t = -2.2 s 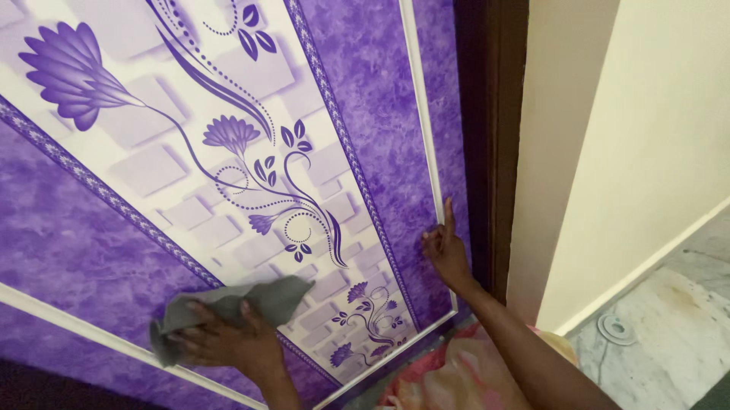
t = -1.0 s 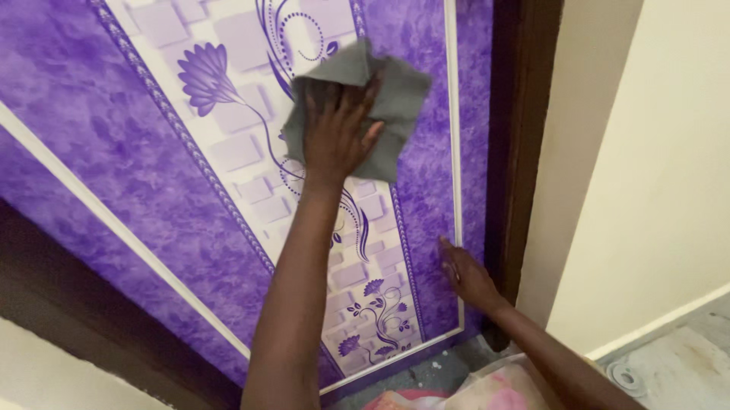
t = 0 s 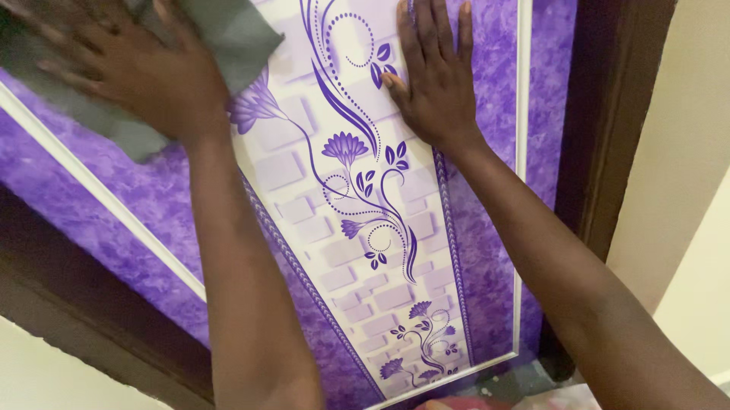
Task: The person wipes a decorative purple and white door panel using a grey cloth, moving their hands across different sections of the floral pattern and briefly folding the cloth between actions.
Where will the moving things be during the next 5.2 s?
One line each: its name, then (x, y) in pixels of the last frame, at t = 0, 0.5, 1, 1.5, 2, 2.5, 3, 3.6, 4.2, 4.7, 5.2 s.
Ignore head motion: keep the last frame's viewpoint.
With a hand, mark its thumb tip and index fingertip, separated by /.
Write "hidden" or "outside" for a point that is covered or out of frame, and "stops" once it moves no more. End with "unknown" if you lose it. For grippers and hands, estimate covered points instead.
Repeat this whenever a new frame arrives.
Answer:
grey cloth: (131, 57) (286, 161) (433, 218) (195, 123) (179, 192) (422, 218) (246, 207) (194, 185) (143, 204) (150, 230) (165, 261)
left hand: outside (324, 155)/(281, 118) (457, 231)/(462, 198) (234, 125)/(189, 77) (189, 178)/(132, 169) (452, 226)/(445, 191) (274, 209)/(247, 170) (173, 177)/(180, 185) (141, 190)/(97, 162) (151, 217)/(105, 196) (181, 248)/(136, 230)
right hand: (381, 75)/(405, 6) (387, 84)/(404, 17) (430, 67)/(436, 69) (396, 91)/(409, 22) (391, 104)/(401, 46) (395, 107)/(407, 45) (388, 103)/(400, 37) (395, 90)/(413, 28) (390, 86)/(411, 16) (391, 88)/(408, 21) (389, 90)/(407, 22)

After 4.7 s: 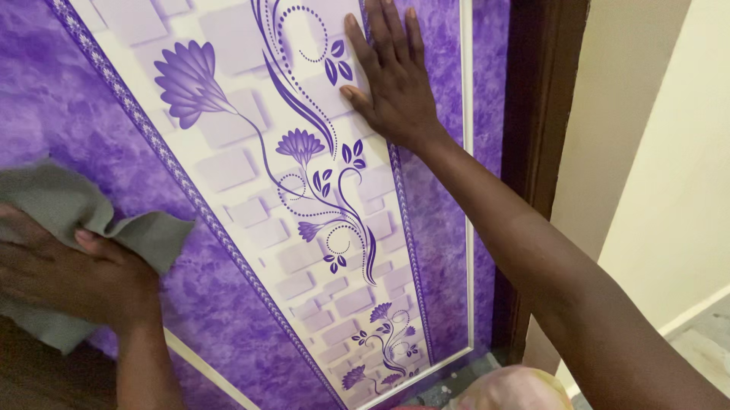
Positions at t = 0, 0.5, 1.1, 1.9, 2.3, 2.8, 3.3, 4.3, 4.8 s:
grey cloth: (74, 251) (96, 284) (144, 327) (230, 159) (366, 237) (266, 114) (263, 110) (256, 102) (114, 261)
left hand: (75, 236)/(12, 214) (115, 268)/(56, 252) (165, 308)/(118, 296) (290, 136)/(220, 106) (393, 246)/(384, 212) (304, 142)/(280, 85) unknown
right hand: (340, 88)/(352, 21) (338, 90)/(352, 23) (340, 87)/(353, 22) (346, 86)/(353, 27) (375, 151)/(370, 112) (417, 255)/(409, 228) (484, 224)/(470, 200) (416, 251)/(426, 217) (385, 265)/(418, 227)

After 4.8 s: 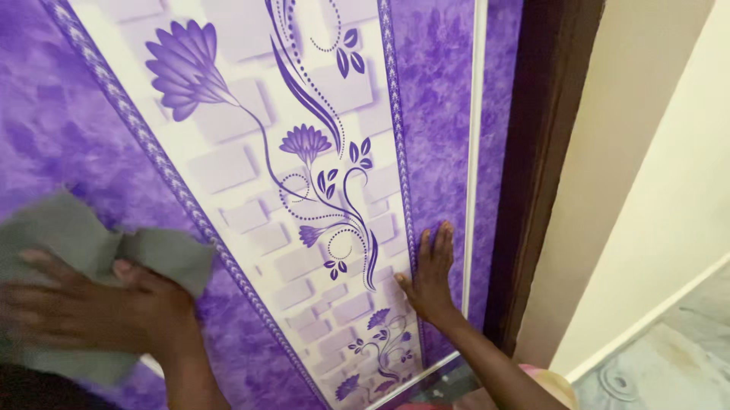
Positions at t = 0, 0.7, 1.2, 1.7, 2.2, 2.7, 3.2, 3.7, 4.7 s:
grey cloth: (91, 282) (254, 294) (385, 264) (394, 255) (319, 291) (351, 104) (468, 216) (350, 100) (213, 51)
left hand: (116, 262)/(40, 256) (286, 281)/(245, 278) (398, 282)/(392, 250) (384, 280)/(373, 250) (238, 307)/(200, 287) (223, 305)/(177, 292) (190, 337)/(139, 323) (114, 366)/(94, 338) (265, 313)/(220, 287)
right hand: (394, 272)/(430, 232) (408, 280)/(427, 239) (393, 294)/(394, 277) (394, 269)/(421, 234) (302, 318)/(275, 286) (313, 156)/(316, 75) (445, 209)/(475, 179) (320, 110)/(349, 51) (196, 100)/outside

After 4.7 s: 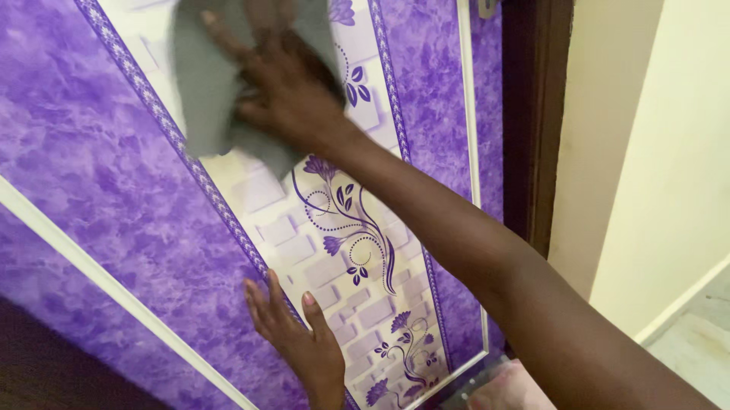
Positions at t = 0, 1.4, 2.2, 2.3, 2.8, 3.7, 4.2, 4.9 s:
grey cloth: (253, 77) (214, 356) (441, 116) (478, 119) (478, 250) (315, 233) (466, 82) (473, 235)
left hand: (304, 295)/(264, 274) (218, 352)/(208, 324) (360, 282)/(316, 255) (365, 284)/(319, 256) (349, 292)/(310, 260) (318, 291)/(279, 264) (322, 285)/(272, 273) (328, 298)/(274, 276)
right hand: (239, 118)/(222, 35) (208, 367)/(187, 331) (403, 150)/(413, 102) (435, 138)/(451, 97) (448, 258)/(472, 229) (329, 270)/(294, 241) (442, 95)/(443, 49) (447, 235)/(465, 211)

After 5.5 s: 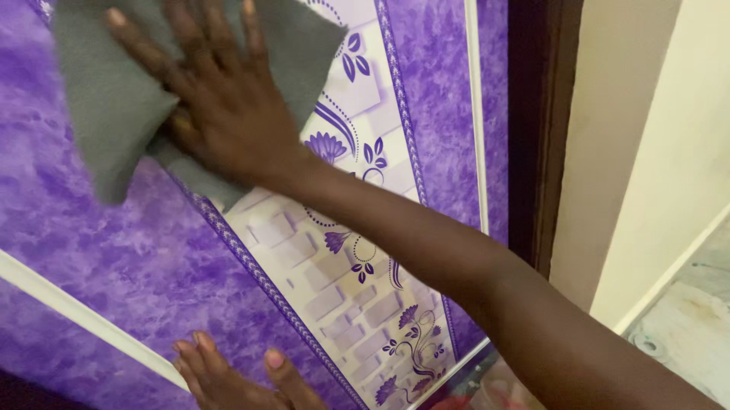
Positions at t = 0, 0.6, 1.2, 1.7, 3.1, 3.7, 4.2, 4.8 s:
grey cloth: (188, 85) (260, 362) (402, 96) (388, 317) (462, 215) (460, 281) (396, 316) (339, 278)
left hand: (269, 346)/(199, 336) (266, 338)/(209, 317) (333, 301)/(291, 274) (334, 304)/(287, 274) (302, 318)/(253, 293) (310, 310)/(257, 290) (315, 311)/(265, 294) (334, 325)/(300, 301)
right hand: (191, 104)/(133, 37) (296, 383)/(261, 363) (383, 136)/(376, 90) (361, 330)/(363, 298) (428, 220)/(451, 188) (437, 299)/(452, 264) (379, 349)/(373, 306) (330, 328)/(307, 284)

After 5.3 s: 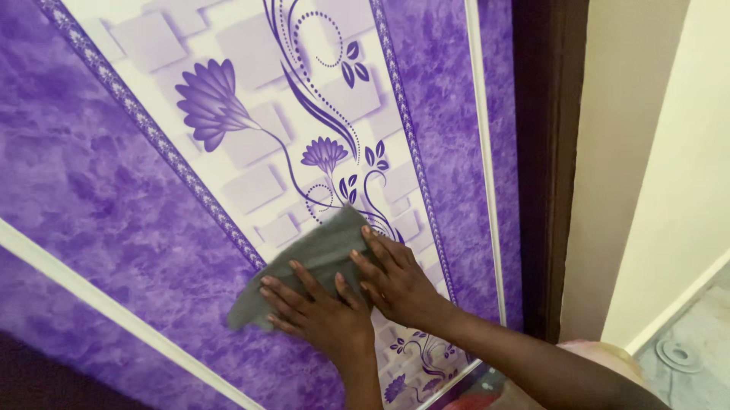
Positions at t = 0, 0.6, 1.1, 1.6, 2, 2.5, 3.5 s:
grey cloth: (310, 273) (295, 299) (224, 199) (369, 74) (458, 167) (259, 128) (438, 41)
left hand: (338, 274)/(292, 263) (330, 275)/(279, 275) (258, 151)/(173, 139) (431, 57)/outside (484, 164)/(479, 121) (316, 127)/(281, 63) outside
right hand: (365, 284)/(357, 250) (406, 300)/(402, 279) (406, 302)/(410, 272) (415, 302)/(421, 268) (474, 247)/(479, 226) (481, 245)/(498, 209) (480, 258)/(498, 217)

